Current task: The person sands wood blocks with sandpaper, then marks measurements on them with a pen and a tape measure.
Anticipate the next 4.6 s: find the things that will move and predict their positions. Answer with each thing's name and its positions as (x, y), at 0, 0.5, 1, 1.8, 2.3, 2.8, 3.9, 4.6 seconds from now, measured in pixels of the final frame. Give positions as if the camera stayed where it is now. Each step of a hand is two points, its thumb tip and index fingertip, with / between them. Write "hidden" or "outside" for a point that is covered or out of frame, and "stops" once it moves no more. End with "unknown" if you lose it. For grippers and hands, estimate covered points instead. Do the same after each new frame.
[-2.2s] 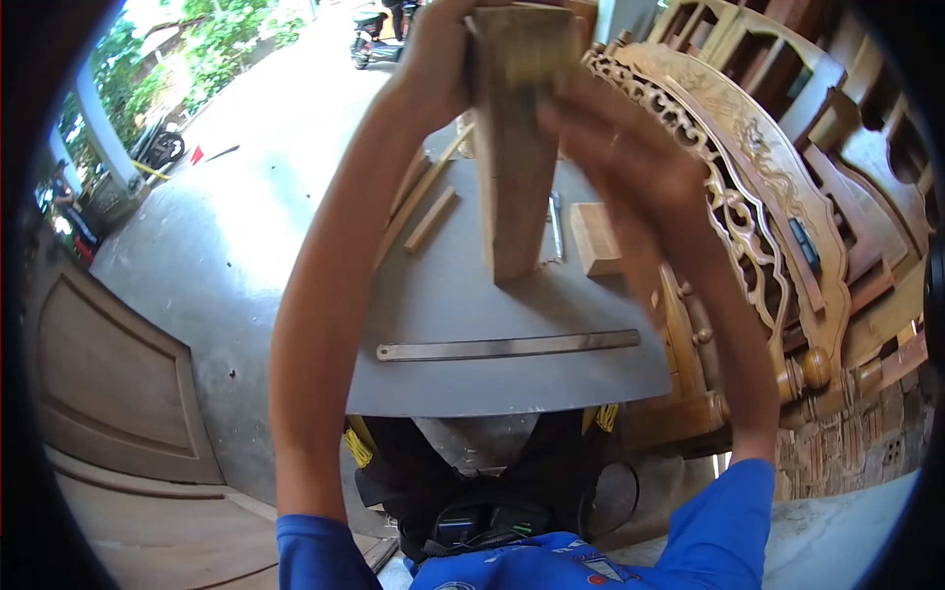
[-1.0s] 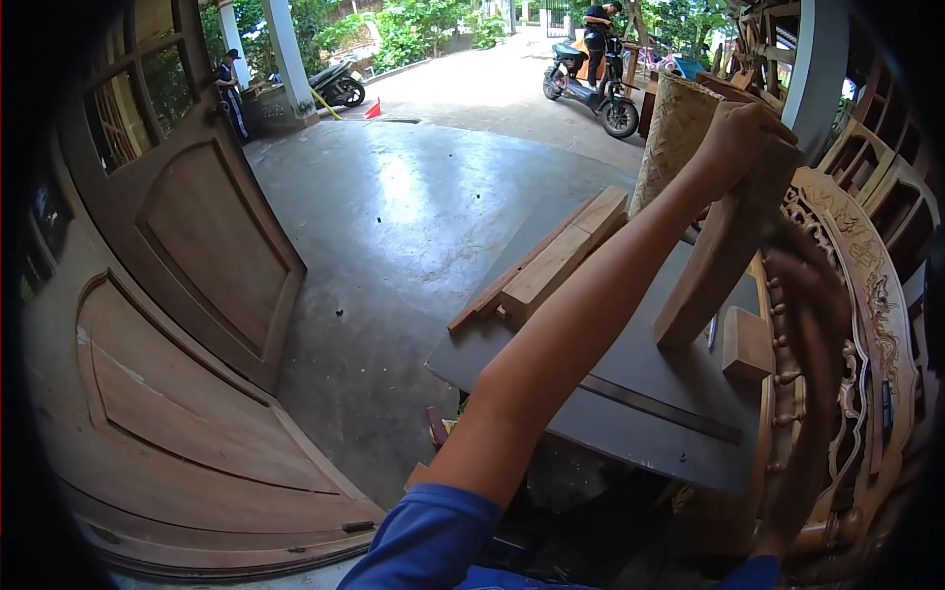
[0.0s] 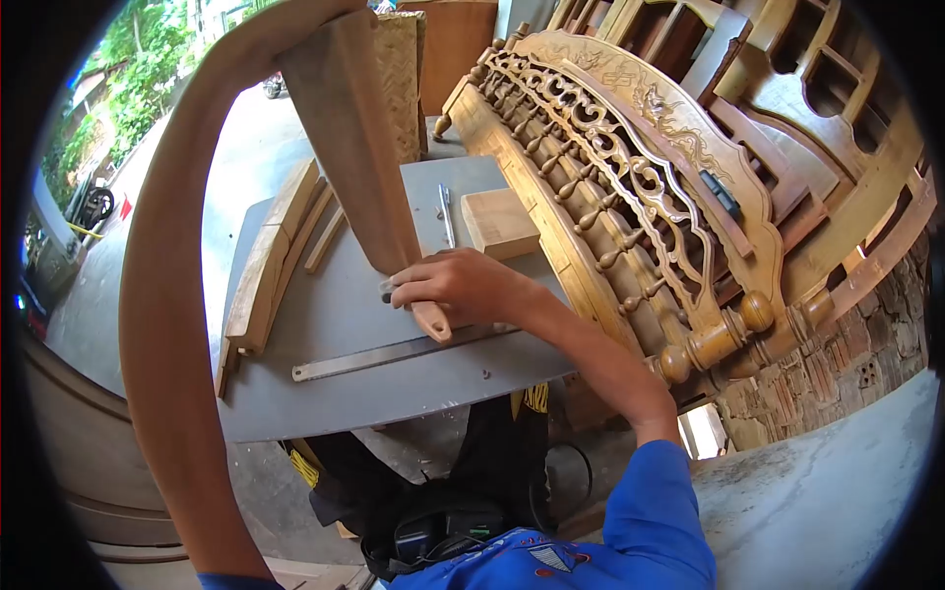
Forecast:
long reddish wood block: (359, 155) (352, 151) (375, 158) (370, 146) (414, 168) (411, 154) (368, 154) (429, 151)
paintbrush with wooden handle: (416, 302) (439, 275) (365, 53) (422, 258) (436, 76) (529, 35) (451, 238) (470, 241)
left hand: (350, 7)/(360, 21) (386, 18)/(381, 36) (405, 9)/(381, 15) (416, 3)/(402, 21) (477, 20)/(489, 24) (467, 14)/(472, 20) (385, 17)/(371, 22) (393, 150)/(420, 170)
right hand: (415, 294)/(401, 294) (441, 290)/(422, 285) (383, 151)/(360, 127) (429, 253)/(410, 254) (460, 131)/(434, 119) (451, 60)/(457, 54) (431, 249)/(418, 216) (445, 246)/(441, 224)

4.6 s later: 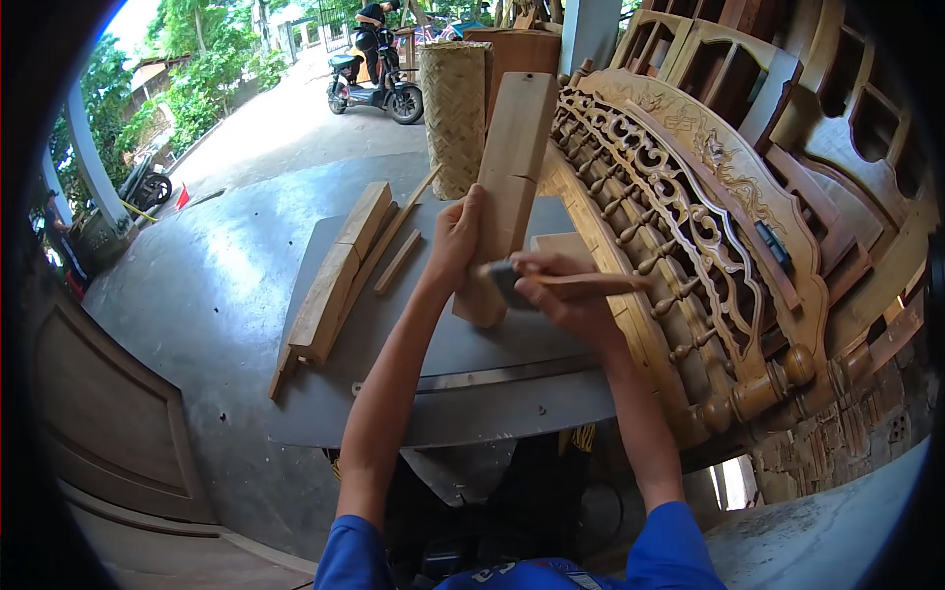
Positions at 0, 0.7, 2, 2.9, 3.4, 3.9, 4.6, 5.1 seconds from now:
long reddish wood block: (506, 192) (446, 219) (486, 204) (496, 251) (488, 211) (426, 207) (403, 456) (432, 444)
paintbrush with wooden handle: (543, 285) (519, 331) (574, 316) (521, 146) (574, 239) (628, 327) (428, 318) (467, 251)
left hand: (473, 187)/(496, 209) (418, 184)/(451, 195) (434, 204)/(507, 200) (454, 174)/(504, 195) (417, 192)/(492, 212) (370, 152)/(438, 184) (400, 501)/(398, 407) (461, 477)/(455, 401)
right hand: (520, 288)/(517, 266) (503, 329)/(501, 294) (537, 308)/(552, 282) (499, 185)/(464, 161) (556, 251)/(562, 221) (628, 311)/(624, 299) (413, 301)/(423, 282) (450, 246)/(463, 247)

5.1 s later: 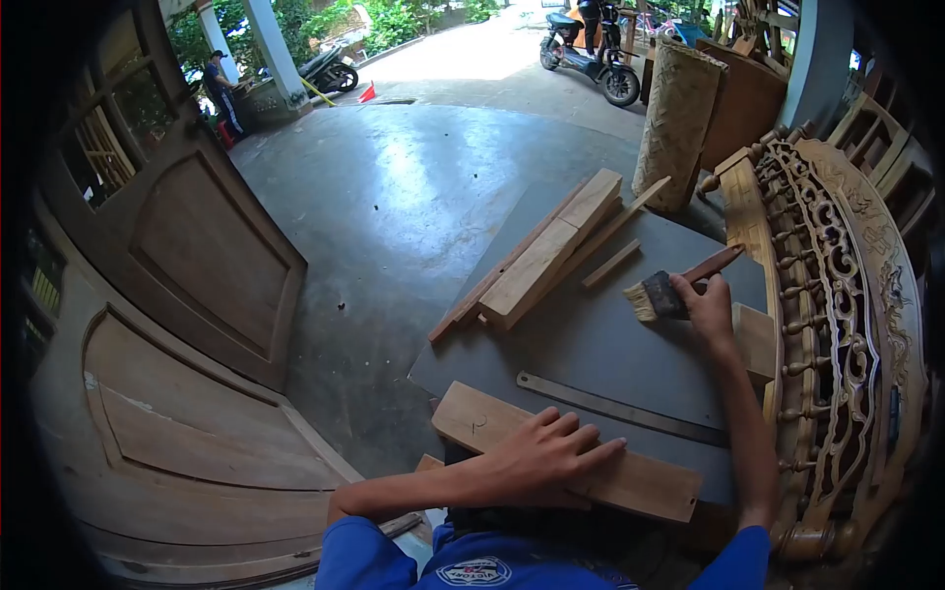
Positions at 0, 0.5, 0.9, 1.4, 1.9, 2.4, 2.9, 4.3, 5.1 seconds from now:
long reddish wood block: (569, 457) (606, 441) (612, 445) (623, 411) (630, 415) stops
paintbrush with wooden handle: (679, 288) (664, 309) stops
steel ruler: (623, 412) (614, 413) (609, 402) (642, 384) (657, 381) stops
left hand: (581, 502)/(621, 437) (626, 480)/(664, 421) (634, 485)/(676, 439) (649, 456)/(690, 413) (432, 474)/(452, 470) (451, 421)/(444, 420) (455, 408)/(446, 407) (628, 513)/(672, 467) (618, 474)/(631, 451)
right hand: (670, 278)/(678, 282) (688, 421)/(695, 404) (699, 411)/(706, 401) (717, 419)/(726, 402) (740, 403)/(747, 389) (735, 497)/(767, 478) (691, 490)/(728, 458) (621, 530)/(680, 435) (629, 515)/(673, 471)

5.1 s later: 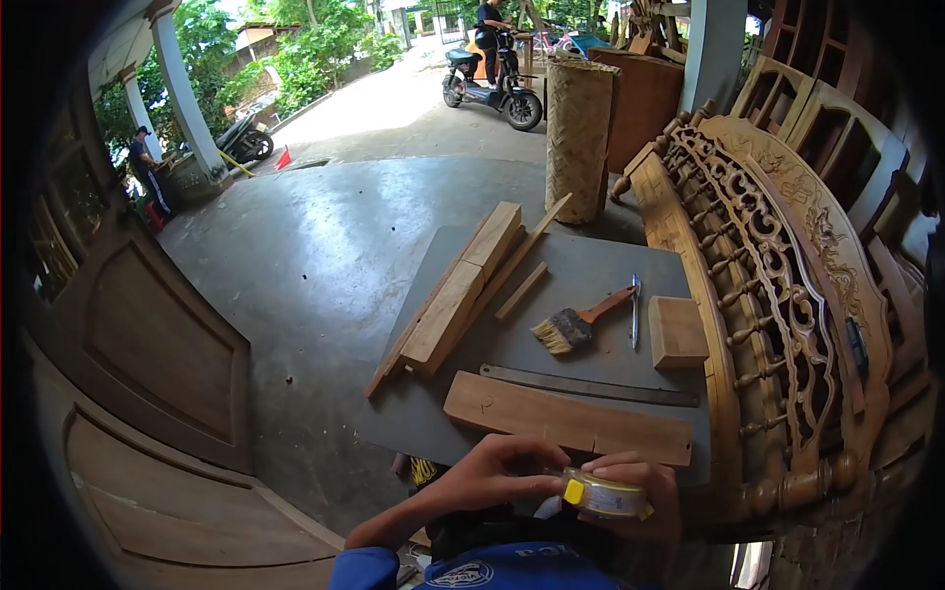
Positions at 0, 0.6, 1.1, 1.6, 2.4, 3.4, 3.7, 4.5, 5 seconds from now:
yellow tape measure: (605, 496) (686, 484) (661, 501) (741, 431) (730, 424) (735, 414) (735, 414) (786, 402) (730, 453)
left hand: (558, 485)/(567, 461) (626, 584)/outside (623, 497)/(636, 469) (458, 377)/(458, 375) (462, 394)/(460, 388) (457, 408)/(448, 402) (457, 408)/(449, 403) (431, 378)/(427, 371) (431, 443)/(427, 433)
right hand: (581, 519)/(608, 471) (656, 507)/(699, 461) (629, 519)/(664, 476) (725, 459)/(752, 416) (712, 452)/(729, 407) (719, 439)/(737, 396) (719, 438)/(737, 396) (764, 428)/(796, 378) (728, 467)/(751, 451)

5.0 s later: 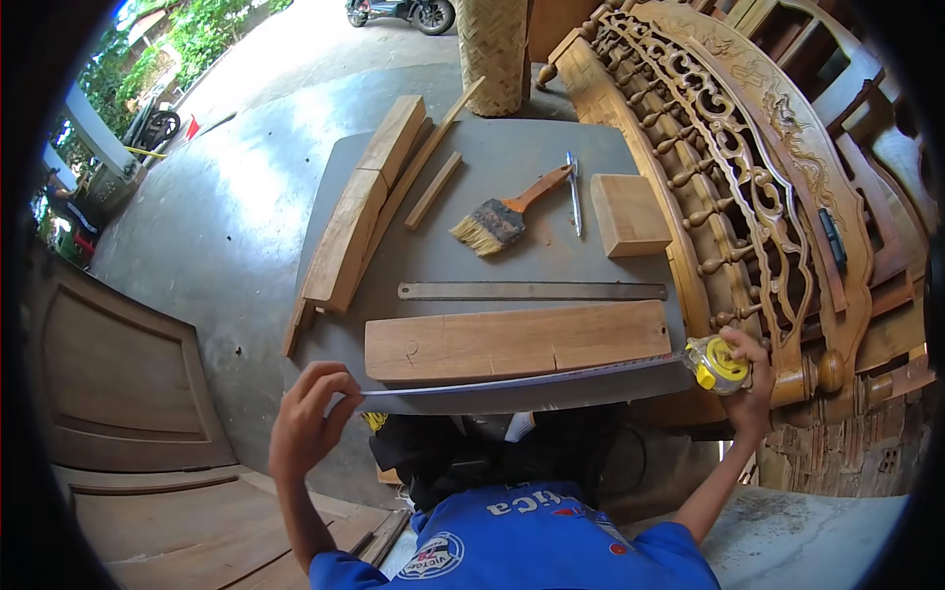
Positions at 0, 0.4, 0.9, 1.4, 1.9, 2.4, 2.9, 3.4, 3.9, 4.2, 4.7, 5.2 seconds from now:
long reddish wood block: (517, 344) (517, 344) (517, 344) (517, 344) (517, 344) (517, 344) (522, 336) (506, 334) (476, 334) stops
yellow tape measure: (718, 363) (699, 366) (698, 367) (696, 369) (720, 369) (480, 166) (469, 176) stops
blue and clear ballpoint pen: (574, 195) (574, 195) (574, 195) (574, 195) (574, 195) (574, 195) (575, 196) (631, 187) (522, 295) (525, 268) (538, 257) (524, 275)
left hand: (357, 396)/(348, 386) (369, 387)/(363, 383) (375, 382)/(368, 380) (378, 383)/(371, 380) (347, 377)/(332, 369) (425, 338)/(428, 308) (472, 374)/(452, 303) (448, 361)/(444, 295) (482, 285)/(480, 288) (471, 274)/(476, 276) (479, 291)/(466, 293) (469, 290)/(461, 291)
right hand: (711, 370)/(736, 354) (697, 368)/(717, 358) (696, 368)/(714, 359) (710, 372)/(713, 361) (715, 374)/(745, 348) (495, 187)/(507, 160) (574, 203)/(573, 188) (595, 239)/(595, 203) (499, 311)/(508, 295) (491, 293)/(532, 297) (512, 272)/(530, 266) (484, 301)/(521, 298)

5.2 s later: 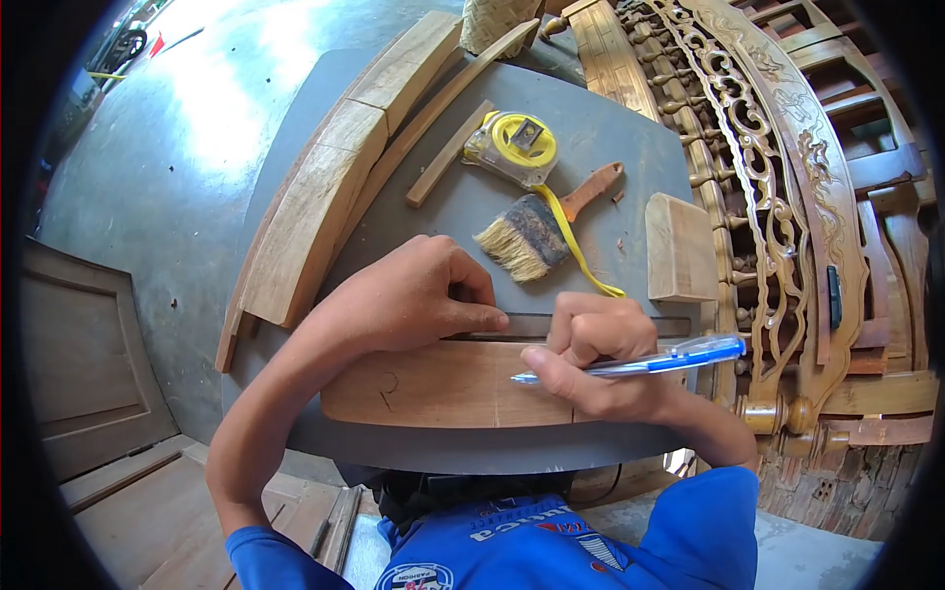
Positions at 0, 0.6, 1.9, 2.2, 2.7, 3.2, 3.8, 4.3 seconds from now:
blue and clear ballpoint pen: (628, 366) (627, 369) (632, 380) (634, 361) (626, 367) (630, 373) (642, 386) (649, 340)
left hand: (498, 324)/(479, 314) (495, 325)/(478, 316) (500, 320)/(480, 314) (500, 321)/(480, 315) (498, 318)/(479, 315) (500, 318)/(481, 315) (504, 320)/(480, 315) (518, 378)/(489, 348)
right hand: (533, 359)/(589, 368) (531, 357)/(589, 368) (536, 363)/(590, 370) (535, 353)/(596, 360) (527, 355)/(586, 363) (534, 359)/(593, 367) (544, 372)/(595, 379) (560, 314)/(584, 320)

